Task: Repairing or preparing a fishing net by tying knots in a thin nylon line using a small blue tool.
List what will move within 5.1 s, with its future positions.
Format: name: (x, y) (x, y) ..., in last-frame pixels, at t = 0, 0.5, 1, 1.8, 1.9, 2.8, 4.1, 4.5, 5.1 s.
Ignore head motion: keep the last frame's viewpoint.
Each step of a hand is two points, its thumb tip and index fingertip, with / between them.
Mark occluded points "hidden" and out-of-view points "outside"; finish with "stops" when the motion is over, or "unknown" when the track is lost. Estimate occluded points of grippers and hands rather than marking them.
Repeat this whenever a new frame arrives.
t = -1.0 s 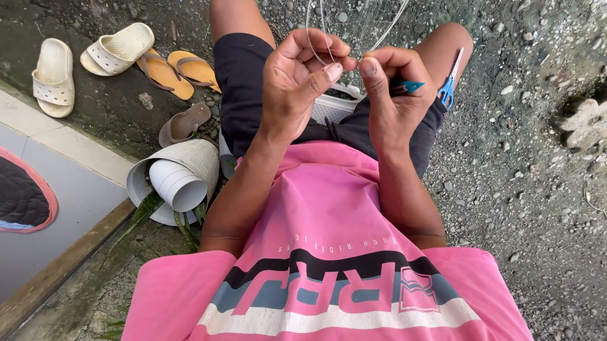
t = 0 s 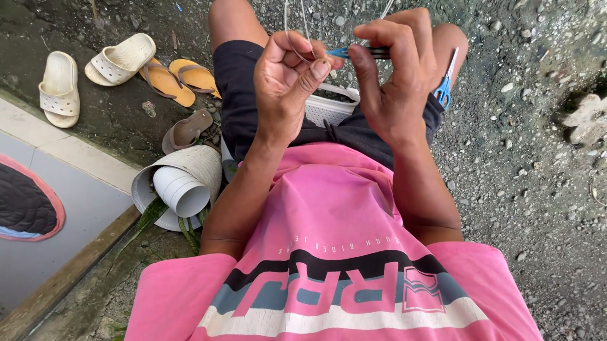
blue netting needle: (365, 53) (307, 164) (467, 145) (352, 69) (364, 71) (369, 169) (460, 64) (383, 83) (471, 44)
clear nylon fishing net with white line: (321, 52) (323, 56) (314, 52) (331, 57) (332, 56) (319, 60) (294, 35) (309, 53) (285, 39)
left hand: (324, 66)/(308, 53) (328, 68)/(310, 59) (316, 63)/(298, 56) (334, 74)/(305, 74) (334, 72)/(304, 72) (323, 80)/(290, 82) (291, 38)/(283, 34) (306, 67)/(290, 62) (275, 36)/(263, 34)
right hand: (358, 42)/(361, 32) (310, 185)/(292, 182) (514, 178)/(527, 175) (361, 78)/(362, 64) (373, 81)/(370, 55) (345, 143)/(323, 135) (448, 48)/(438, 42) (329, 66)/(345, 61) (456, 43)/(451, 44)

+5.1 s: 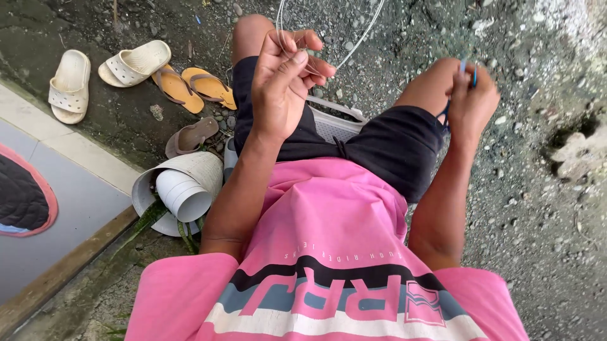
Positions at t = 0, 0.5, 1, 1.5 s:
blue netting needle: (473, 78) (465, 85) (451, 98) (426, 126)
clear nylon fishing net with white line: (313, 59) (356, 43) (348, 46) (353, 56)
left hand: (305, 56)/(293, 53) (371, 92)/(346, 66) (376, 88)/(330, 83) (372, 102)/(333, 91)
right hand: (460, 75)/(454, 76) (491, 80)/(465, 71) (431, 100)/(421, 89) (375, 113)/(390, 86)

